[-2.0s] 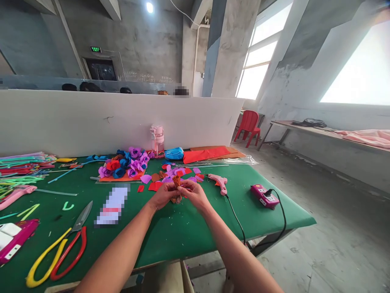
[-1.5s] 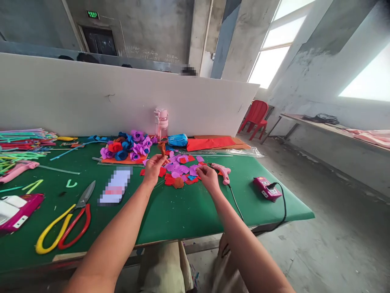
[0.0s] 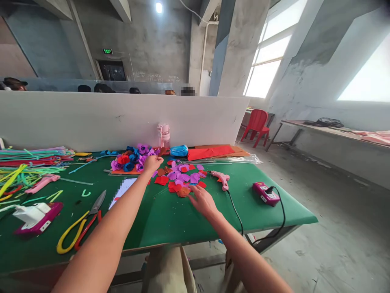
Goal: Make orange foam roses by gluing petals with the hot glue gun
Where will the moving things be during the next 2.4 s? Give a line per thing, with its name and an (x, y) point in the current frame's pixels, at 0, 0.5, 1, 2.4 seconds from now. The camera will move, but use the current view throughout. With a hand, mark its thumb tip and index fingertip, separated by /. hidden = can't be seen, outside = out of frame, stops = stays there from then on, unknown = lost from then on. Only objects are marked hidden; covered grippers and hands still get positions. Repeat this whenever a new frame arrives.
orange-brown foam rosebud on a stem: hidden (166, 154) (169, 154) (175, 189)
orange-brown foam petal: (183, 192) (183, 192) (183, 192) (186, 210)
right hand: (190, 196)/(188, 188) (200, 203)/(196, 204) (200, 203)/(196, 205) (185, 214)/(188, 214)

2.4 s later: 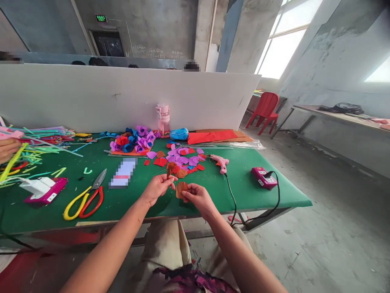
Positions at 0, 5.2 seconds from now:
orange-brown foam rosebud on a stem: (171, 169) (184, 165)
orange-brown foam petal: (182, 190) (181, 170)
left hand: (176, 180)/(178, 181) (176, 169)/(177, 171)
right hand: (180, 193)/(183, 192) (229, 282)/(220, 274)

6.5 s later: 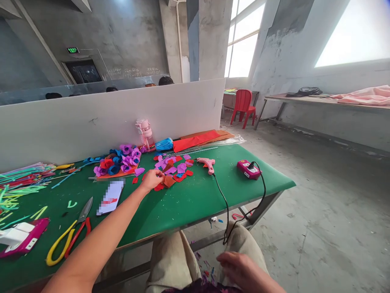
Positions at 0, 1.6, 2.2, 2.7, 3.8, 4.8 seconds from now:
orange-brown foam rosebud on a stem: (168, 168) (174, 179) (181, 180) stops
orange-brown foam petal: (169, 181) (169, 181) (169, 181) (178, 199) stops
pink hot glue gun: (208, 164) hidden (198, 191) (188, 194) (186, 195) (188, 193)
left hand: (163, 178)/(164, 179) (177, 192)/(175, 194) stops

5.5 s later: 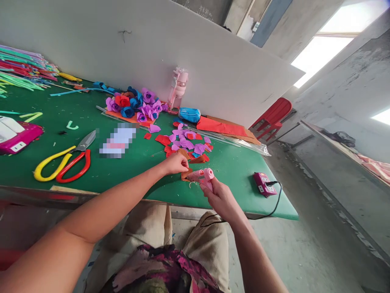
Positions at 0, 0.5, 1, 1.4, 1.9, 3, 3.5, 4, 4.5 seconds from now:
pink hot glue gun: (203, 177) (207, 177) (206, 177) (205, 177) (213, 177) (215, 177) (208, 177) (212, 178) (208, 177)
right hand: (202, 185)/(201, 186) (206, 183)/(205, 185) (207, 184)/(204, 187) (205, 185)/(202, 184) (211, 183)/(209, 186) (212, 184)/(210, 188) (208, 185)/(208, 189) (211, 185)/(209, 189) (207, 185)/(206, 187)

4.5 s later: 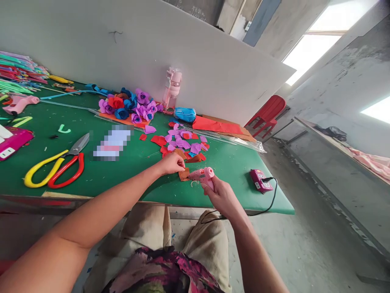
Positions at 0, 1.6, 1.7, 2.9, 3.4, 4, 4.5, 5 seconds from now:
orange-brown foam rosebud on a stem: (196, 160) (187, 147) (186, 145) (180, 122) (179, 124) (183, 130) stops
orange-brown foam petal: (184, 174) (184, 165) (184, 165) (186, 133) (191, 131) stops
pink hot glue gun: (204, 176) (226, 166) (225, 165) stops
left hand: (182, 170)/(183, 171) (187, 161)/(182, 160) (187, 160)/(181, 158) (180, 131)/(178, 134) (181, 137)/(178, 138) (186, 141)/(182, 142) stops
right hand: (203, 184)/(203, 186) (225, 166)/(226, 175) (224, 165)/(226, 175) (189, 133)/(185, 137) (195, 132)/(193, 139) (191, 133)/(191, 141) (189, 133)/(184, 138) (189, 133)/(183, 134)

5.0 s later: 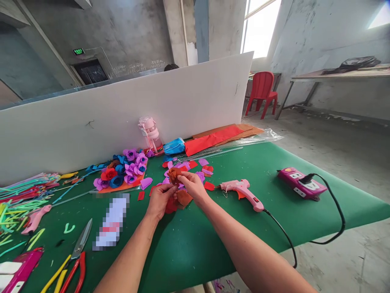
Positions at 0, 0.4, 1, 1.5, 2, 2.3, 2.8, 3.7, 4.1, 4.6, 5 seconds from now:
orange-brown foam petal: (180, 173) (177, 175) (176, 174) (172, 176) (177, 172) (172, 175) (170, 175) (168, 175) stops
left hand: (179, 187)/(179, 188) (179, 186)/(178, 191) (177, 185)/(178, 188) (175, 185)/(177, 186) (171, 183)/(172, 181) (164, 182)/(166, 181) (167, 184)/(167, 185) (167, 183)/(167, 184) (164, 183)/(167, 182) (169, 184)/(171, 180) (170, 185)/(171, 181)
right hand: (178, 176)/(173, 180) (177, 176)/(173, 183) (175, 183)/(168, 178) (168, 187)/(167, 182) (172, 182)/(172, 179) (170, 185)/(171, 182) (171, 184)/(174, 183) (171, 184)/(173, 181) stops

